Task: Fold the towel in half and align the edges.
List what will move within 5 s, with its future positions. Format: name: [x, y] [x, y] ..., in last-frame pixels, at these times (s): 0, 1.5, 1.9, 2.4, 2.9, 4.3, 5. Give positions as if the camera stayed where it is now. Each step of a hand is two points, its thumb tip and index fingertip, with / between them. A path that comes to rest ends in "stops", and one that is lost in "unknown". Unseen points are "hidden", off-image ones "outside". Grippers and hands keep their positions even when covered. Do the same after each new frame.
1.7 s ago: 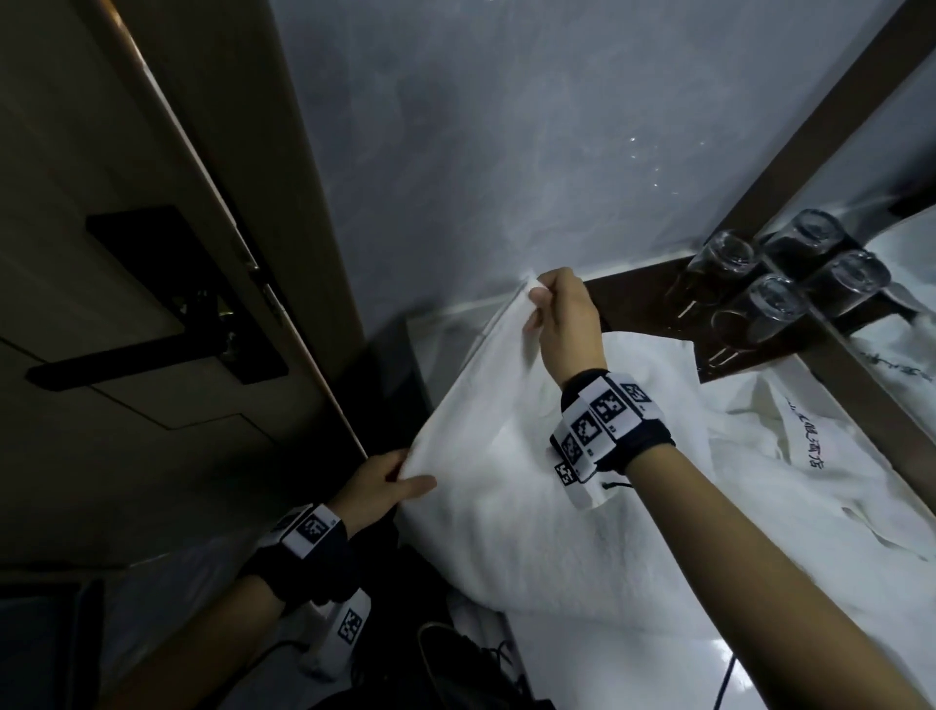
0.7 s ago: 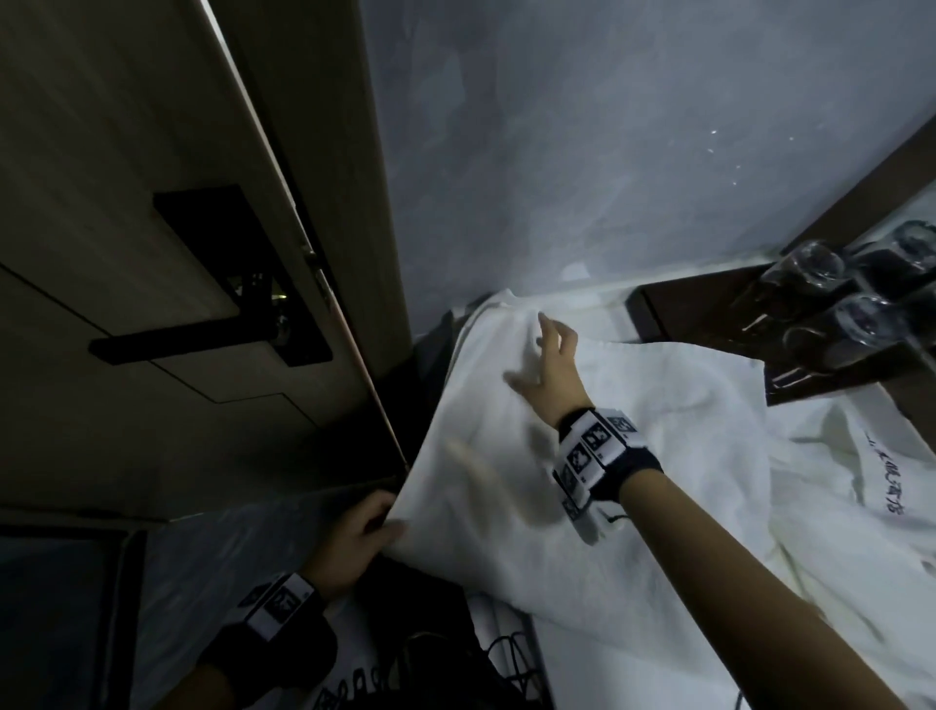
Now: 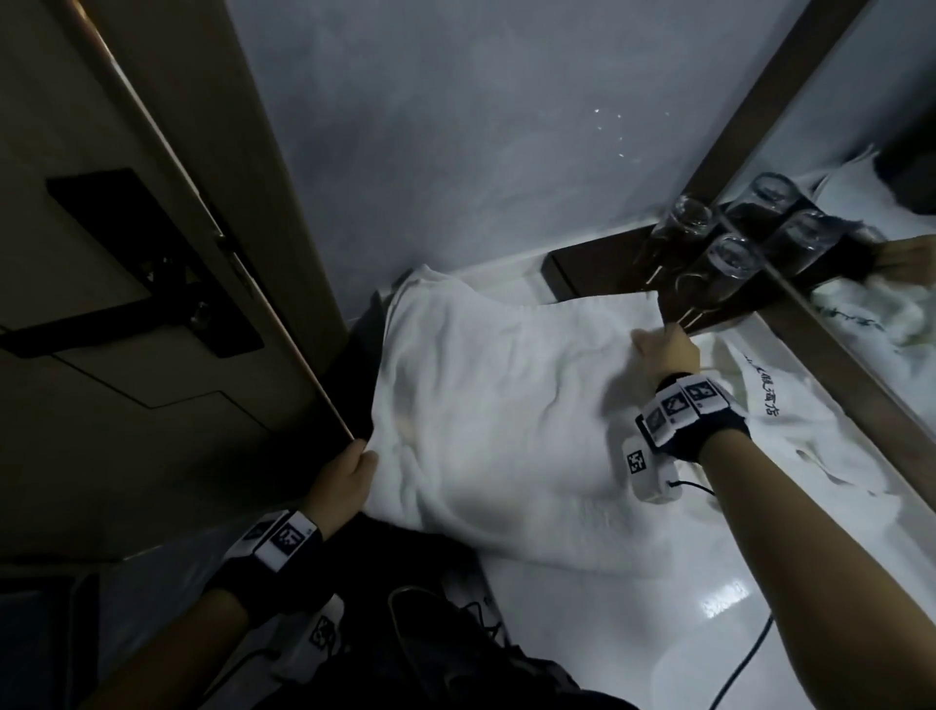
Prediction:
white towel with red lettering: [519, 422] [520, 447] [527, 468] [532, 461] [534, 456] [549, 461] [531, 472]
left hand: [370, 451]/[375, 463] [341, 468]/[345, 481] [363, 521]/[363, 535] [401, 472]/[407, 458] [480, 509]/[503, 451] [517, 580]/[549, 508] [359, 532]/[377, 554]
right hand: [640, 336]/[653, 345] [654, 525]/[671, 566] [668, 567]/[678, 580] [652, 487]/[664, 507] [630, 473]/[625, 489] [686, 532]/[714, 513] [678, 605]/[670, 563]

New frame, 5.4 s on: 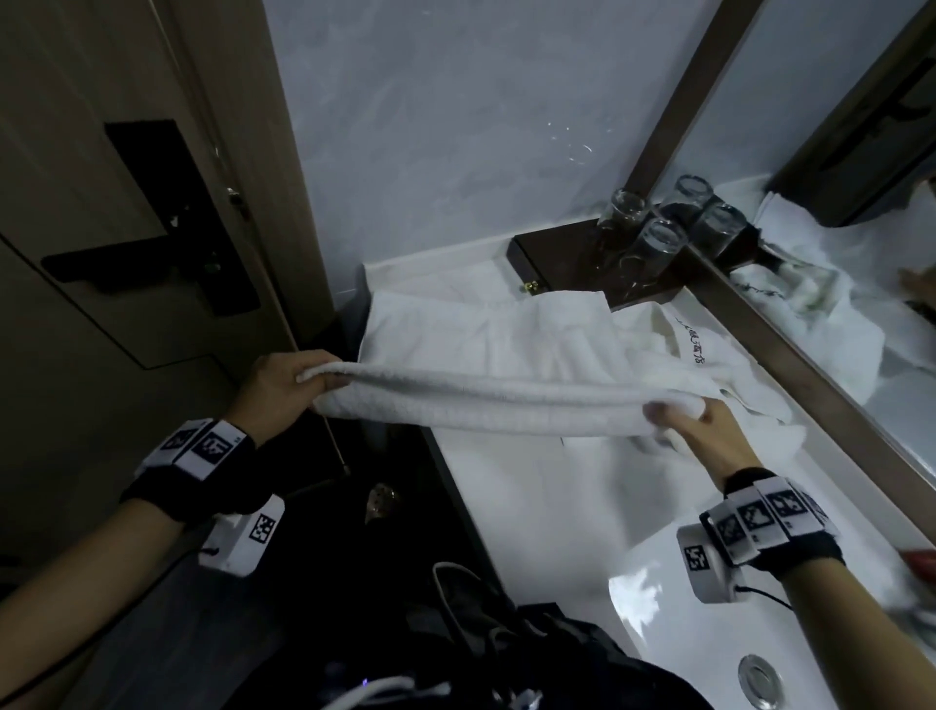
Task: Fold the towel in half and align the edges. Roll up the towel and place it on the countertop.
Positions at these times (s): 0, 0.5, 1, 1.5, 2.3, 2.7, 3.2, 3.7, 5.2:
white towel with red lettering: [500, 373] [490, 333] [494, 345] [526, 331] [488, 357] [482, 370] [493, 382] [492, 378] [527, 421]
left hand: [346, 376]/[355, 377] [368, 279]/[373, 274] [384, 307]/[400, 293] [466, 338]/[468, 296] [408, 370]/[446, 345] [460, 443]/[508, 415] [472, 429]/[509, 406] [523, 501]/[531, 470] [516, 367]/[520, 377]
right hand: [639, 408]/[644, 414] [610, 276]/[611, 295] [585, 298]/[611, 299] [598, 275]/[598, 257] [545, 461]/[532, 445] [569, 473]/[520, 469] [566, 425]/[586, 430] [597, 455]/[614, 418] [574, 443]/[575, 422]

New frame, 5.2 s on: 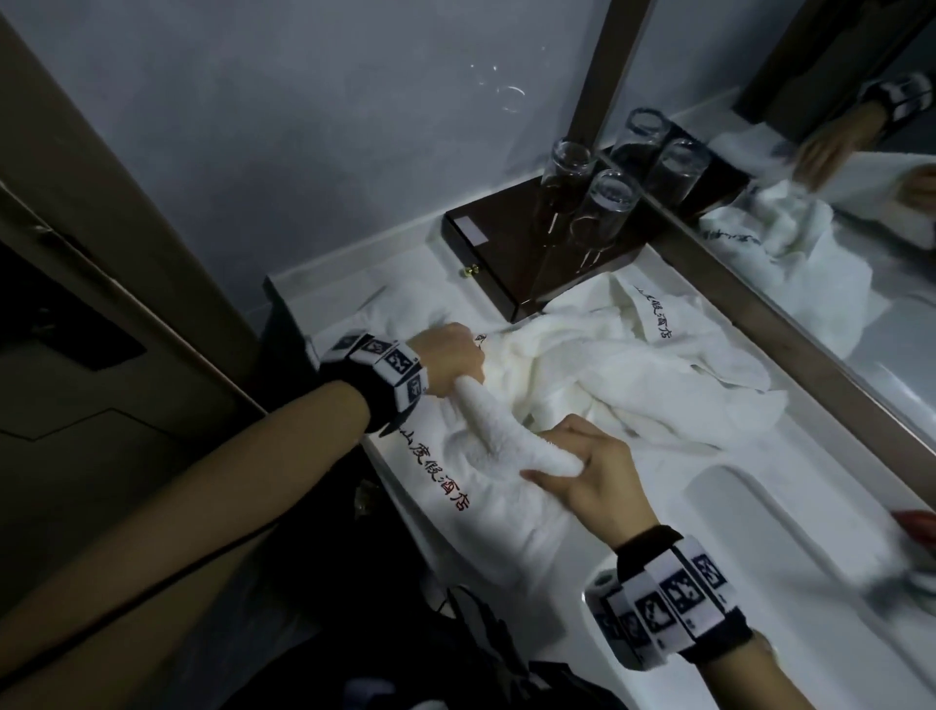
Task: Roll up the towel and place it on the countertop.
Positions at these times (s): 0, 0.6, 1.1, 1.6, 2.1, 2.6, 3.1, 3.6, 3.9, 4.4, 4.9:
white towel with red lettering: [471, 447] [440, 333] [415, 386] [401, 400] [414, 417] [427, 437] [422, 443] [427, 443] [421, 448] stops
left hand: [455, 379]/[464, 388] [398, 267]/[379, 275] [404, 506]/[409, 432] [372, 476]/[368, 461] [401, 522]/[404, 490] [413, 590]/[434, 508] [419, 609]/[446, 526] [412, 586]/[438, 533] [420, 569]/[429, 520] [388, 523]/[386, 524] [387, 568]/[422, 505]
right hand: [522, 472]/[520, 448] [482, 476]/[474, 443] [395, 481]/[417, 438] [453, 439]/[476, 457] [477, 428]/[488, 395] [484, 485]/[507, 504] [486, 492]/[500, 487] [504, 528]/[530, 510] [477, 609]/[461, 545] [484, 513]/[485, 484] [476, 480]/[498, 462]

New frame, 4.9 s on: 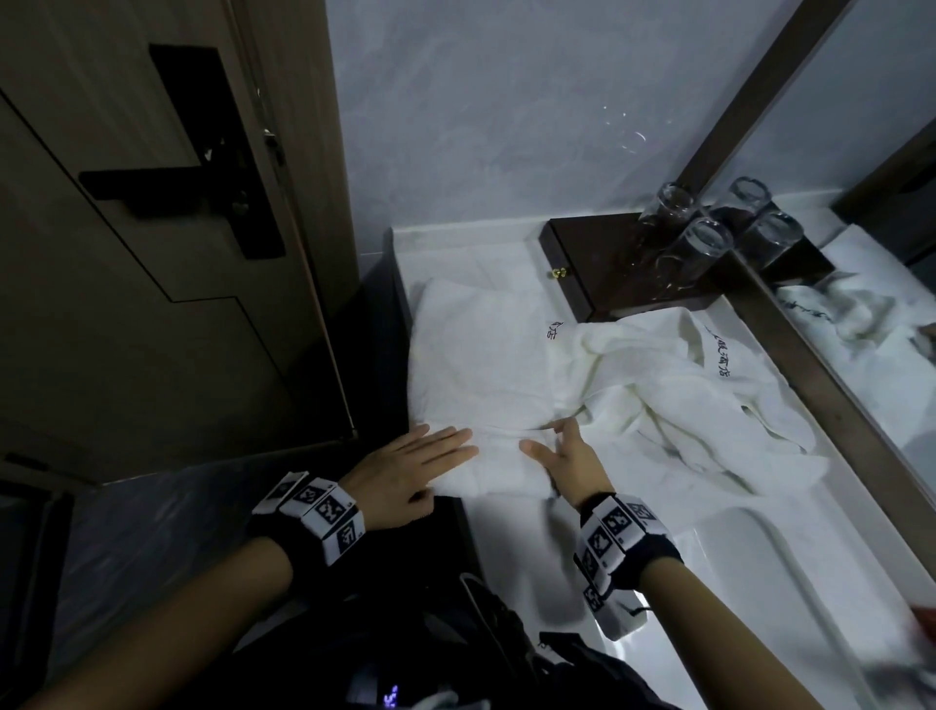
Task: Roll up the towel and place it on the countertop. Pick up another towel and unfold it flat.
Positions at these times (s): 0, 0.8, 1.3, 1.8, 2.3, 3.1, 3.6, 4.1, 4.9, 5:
white towel with red lettering: [483, 392] [472, 389] [474, 360] [471, 344] [481, 304] [455, 261] [457, 262] [503, 221] [527, 204] [527, 204]
white towel with dark lettering and care tag: [687, 398] [687, 398] [687, 398] [687, 398] [687, 398] [687, 398] [687, 398] [687, 398] [675, 402] [667, 406]
left hand: [430, 487]/[475, 442] [435, 447]/[453, 413] [433, 389]/[457, 397] [417, 439]/[446, 402] [438, 329]/[443, 306] [482, 316]/[445, 284] [449, 330]/[464, 273] [465, 284]/[480, 242] [463, 316]/[486, 299] [486, 323]/[506, 308]
right hand: [524, 439]/[545, 433] [532, 467]/[533, 446] [532, 395]/[554, 418] [497, 422]/[513, 386] [523, 334]/[549, 330] [487, 335]/[470, 354] [513, 277]/[476, 306] [506, 260]/[522, 278] [544, 304]/[557, 295] [567, 321]/[588, 308]

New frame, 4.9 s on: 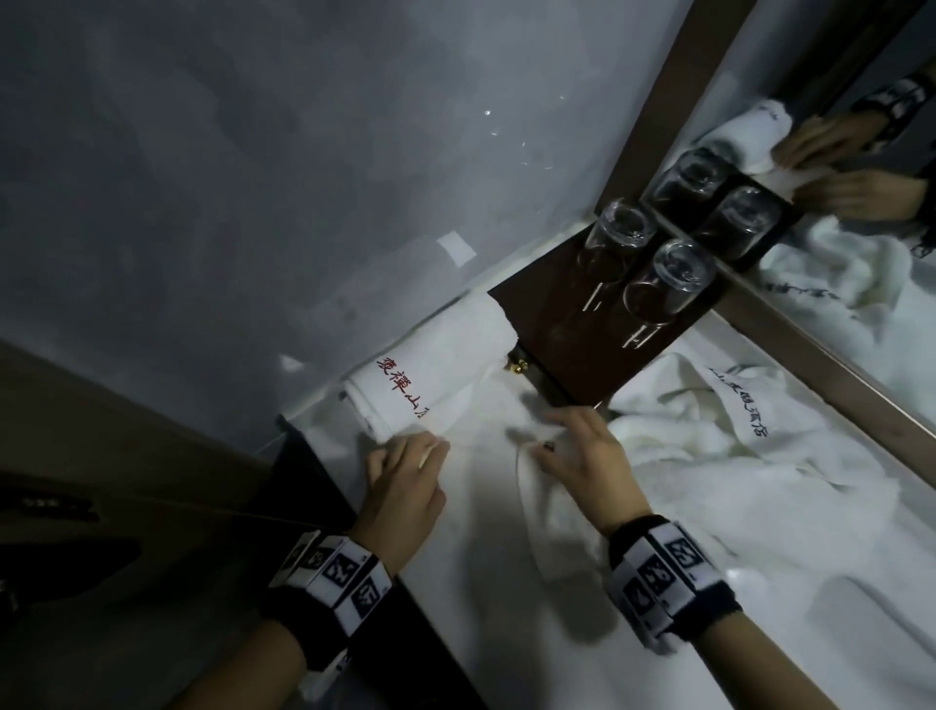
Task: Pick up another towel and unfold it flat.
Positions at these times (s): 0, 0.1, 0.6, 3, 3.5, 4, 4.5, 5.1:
white towel with dark lettering and care tag: [717, 483] [705, 483] [723, 482] [519, 515] [466, 449] [584, 496] [544, 510] [560, 579]
left hand: [430, 494]/[448, 455] [463, 492]/[478, 454] [590, 484]/[599, 426] [331, 484]/[370, 435] [377, 453]/[408, 419] [441, 452]/[423, 395] [456, 498]/[389, 460] [490, 437]/[552, 360]
right hand: [528, 447]/[536, 419] [565, 462]/[582, 426] [614, 517]/[639, 424] [737, 474]/[735, 437] [615, 511]/[616, 486] [747, 436]/[672, 410] [629, 539]/[679, 570] [542, 452]/[563, 461]

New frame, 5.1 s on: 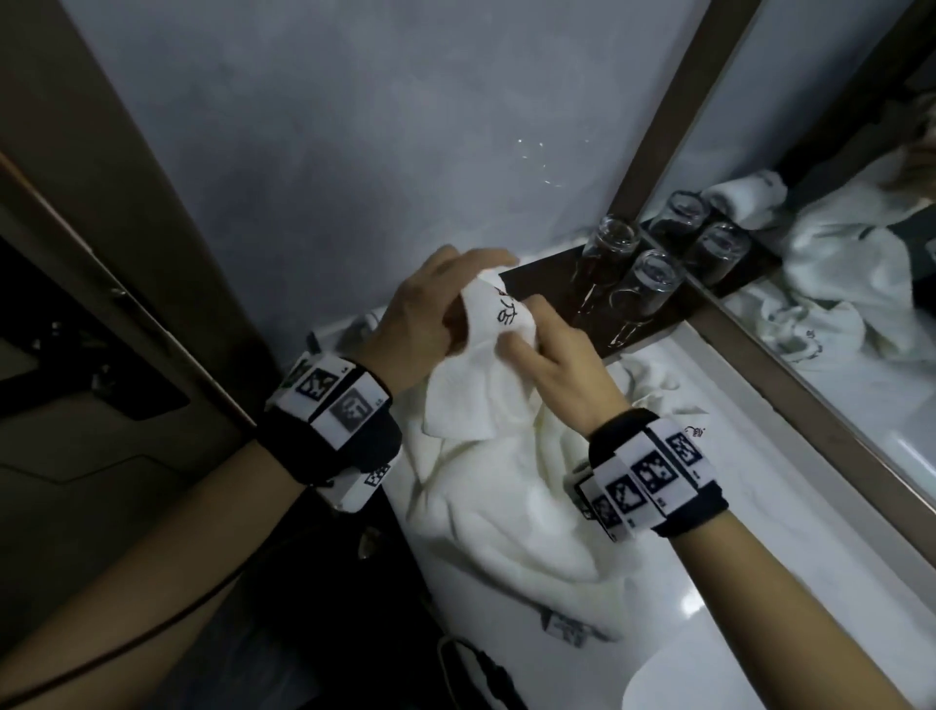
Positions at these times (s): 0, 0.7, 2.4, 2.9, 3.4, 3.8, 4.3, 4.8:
white towel with dark lettering and care tag: [505, 468] [510, 434] [493, 452] [472, 477] [467, 504] [459, 465] [456, 471] [454, 483]
left hand: [464, 317]/[512, 257] [383, 344]/[384, 354] unknown
right hand: [499, 332]/[512, 338] [590, 314]/[577, 298] [561, 510]/[553, 476] [524, 576]/[530, 520] [474, 674]/[488, 577] [543, 643]/[536, 552] [557, 621]/[550, 570] [591, 579]/[584, 550]

